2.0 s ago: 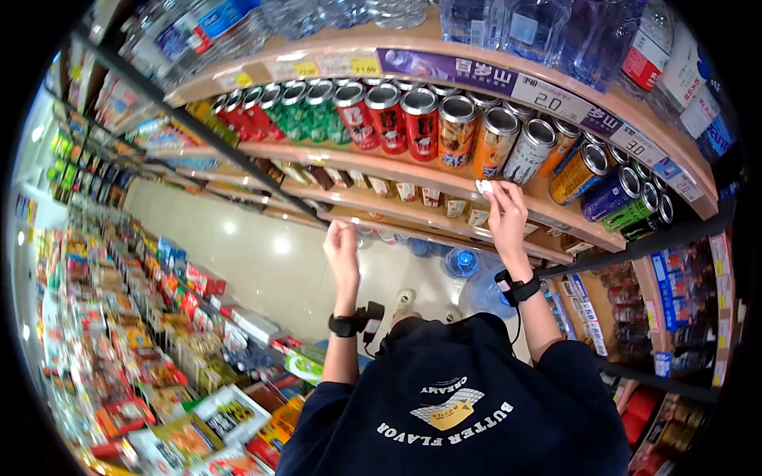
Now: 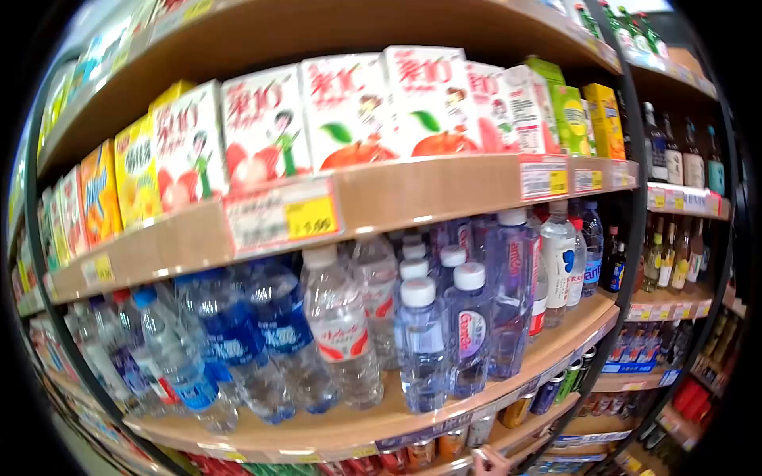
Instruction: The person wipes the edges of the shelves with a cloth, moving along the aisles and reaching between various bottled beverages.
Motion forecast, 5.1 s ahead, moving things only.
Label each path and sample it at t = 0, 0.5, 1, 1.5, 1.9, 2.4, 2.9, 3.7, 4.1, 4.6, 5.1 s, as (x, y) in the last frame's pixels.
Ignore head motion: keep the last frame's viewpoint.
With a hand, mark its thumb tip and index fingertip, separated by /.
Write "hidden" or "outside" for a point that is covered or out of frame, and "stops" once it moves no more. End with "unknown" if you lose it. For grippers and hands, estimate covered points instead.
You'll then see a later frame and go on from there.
small white cloth: (479, 455) (426, 472) (469, 458) (467, 459) (414, 475) (507, 440) (486, 450) (503, 442) (541, 418) (411, 475) (508, 438)
right hand: (478, 459)/(478, 452) outside/(426, 468) (469, 461)/(471, 453) (465, 461)/(467, 453) outside/(412, 469) (506, 442)/(507, 434) (485, 452)/(488, 443) (502, 443)/(505, 434) (538, 418)/(542, 411) outside/(410, 471) (507, 442)/(509, 432)

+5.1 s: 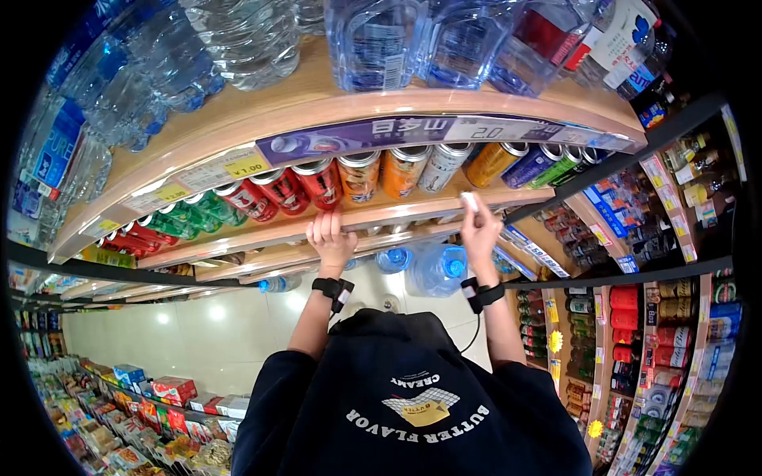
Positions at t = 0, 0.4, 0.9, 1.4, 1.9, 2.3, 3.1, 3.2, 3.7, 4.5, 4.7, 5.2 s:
small white cloth: (469, 201) (478, 200) (341, 217) (459, 204) (468, 203) (348, 220) (484, 199) (473, 202) (342, 223) (484, 202) (488, 202) (359, 220)
left hand: (346, 224)/(336, 210) (345, 229)/(337, 211) (348, 233)/(332, 213) (342, 232)/(334, 211) (346, 231)/(337, 214) (344, 232)/(335, 214) (343, 233)/(343, 216) (343, 232)/(345, 215) (347, 242)/(337, 221) (344, 234)/(339, 216) (344, 235)/(340, 216) (343, 241)/(337, 214)
right hand: (466, 206)/(472, 194) (476, 199)/(482, 192) (342, 220)/(341, 208) (457, 205)/(462, 194) (466, 203)/(472, 194) (354, 223)/(353, 212) (484, 199)/(491, 193) (470, 203)/(475, 196) (344, 228)/(344, 216) (481, 205)/(486, 197) (486, 205)/(492, 197) (359, 222)/(359, 212)

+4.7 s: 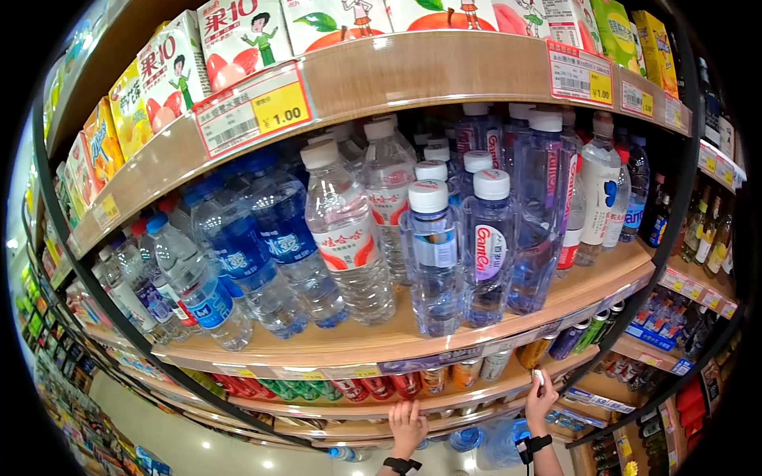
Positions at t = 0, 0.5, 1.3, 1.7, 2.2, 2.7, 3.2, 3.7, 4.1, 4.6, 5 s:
small white cloth: (538, 376) (432, 404) (545, 371) (525, 378) (416, 405) (549, 370) (507, 385) (439, 402) (547, 372) (574, 356) (560, 363)
right hand: (536, 379)/(542, 371) (432, 405)/(433, 398) (541, 375)/(545, 366) (522, 381)/(528, 372) (415, 409)/(414, 399) (548, 373)/(549, 365) (505, 389)/(508, 379) (438, 408)/(438, 400) (546, 376)/(547, 368) (569, 357)/(574, 352) (556, 366)/(561, 358)

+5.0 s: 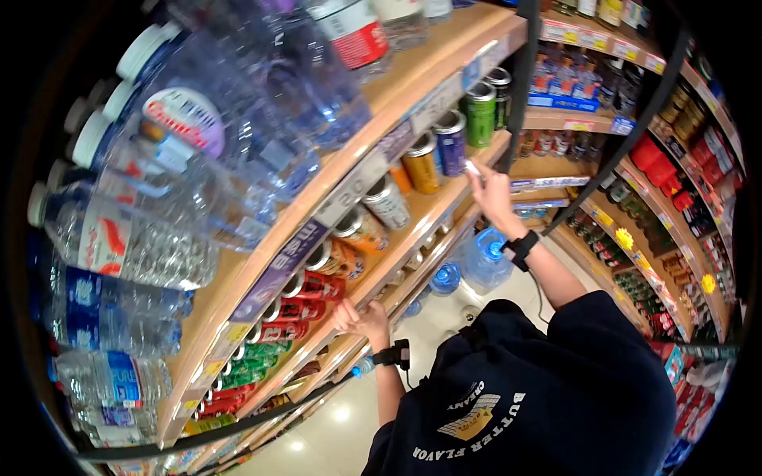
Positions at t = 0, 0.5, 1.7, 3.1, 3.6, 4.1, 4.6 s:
small white cloth: (472, 168) (478, 161) (503, 141) (490, 141) (492, 143) (497, 133) (495, 133)
left hand: (361, 303)/(345, 299) (363, 301)/(346, 299) (363, 302)/(345, 300) (404, 287)/(393, 290) (412, 276)/(399, 277) (361, 303)/(344, 299) (362, 308)/(344, 299)
right hand: (469, 172)/(469, 161) (479, 166)/(477, 155) (503, 143)/(502, 136) (489, 163)/(493, 168) (494, 171)/(500, 174) (501, 138)/(509, 110) (500, 136)/(508, 107)

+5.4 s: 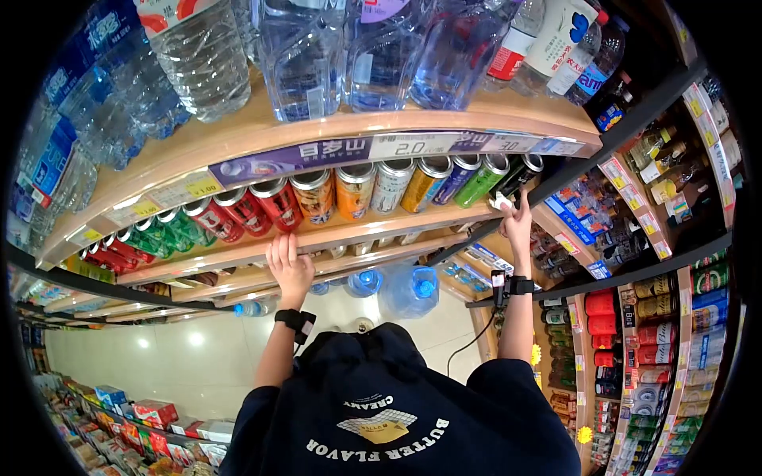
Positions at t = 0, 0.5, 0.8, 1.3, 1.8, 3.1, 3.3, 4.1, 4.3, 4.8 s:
small white cloth: (500, 202) (511, 201) (490, 210) (376, 231) (275, 253) (91, 311) (91, 300) (68, 303) (63, 304) (55, 307)
left hand: (299, 254)/(291, 235) (300, 253)/(292, 235) (301, 252)/(292, 236) (298, 260)/(292, 235) (268, 375)/(265, 368) (284, 453)/(284, 450) (274, 450)/(278, 448) (188, 422)/(189, 421) (170, 420)/(172, 419) (172, 429)/(175, 429)
right hand: (502, 203)/(524, 187) (516, 207)/(517, 195) (491, 219)/(494, 205) (388, 242)/(377, 222) (293, 259)/(272, 245) (97, 313)/(89, 307) (93, 303)/(87, 295) (71, 303)/(65, 300) (65, 305)/(61, 302) (56, 307)/(53, 305)

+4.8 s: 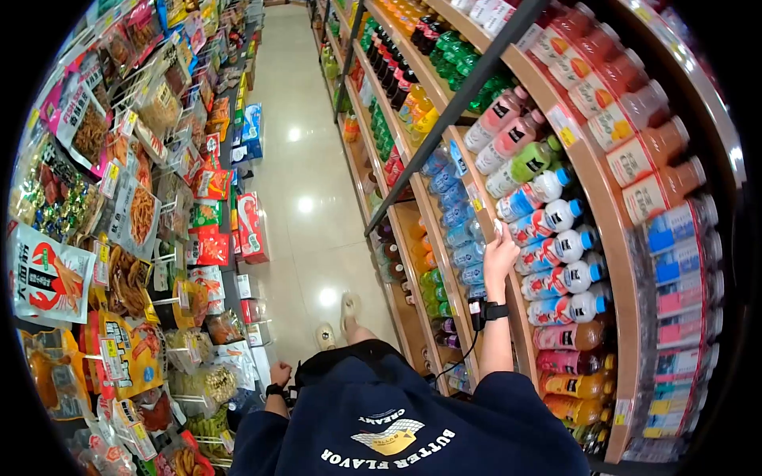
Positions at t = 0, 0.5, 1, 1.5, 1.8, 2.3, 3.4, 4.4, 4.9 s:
small white cloth: (498, 227) (473, 168) (433, 87) (432, 74) (421, 62) (401, 37) outside (380, 9) (388, 16)
left hand: (288, 365)/(288, 368) (278, 366)/(278, 370) (271, 298)/(269, 297) (259, 265)/(258, 267) (256, 243)/(256, 246) (251, 236)/(252, 241) (260, 118)/(262, 121) (366, 1)/outside (370, 15)/(378, 8)
right hand: (499, 233)/(500, 221) (475, 173)/(474, 162) (439, 93)/(438, 83) (432, 78)/(434, 71) (423, 67)/(422, 60) (401, 43)/(403, 36) (366, 1)/(367, 0) (367, 6)/(374, 3) (383, 21)/(389, 17)

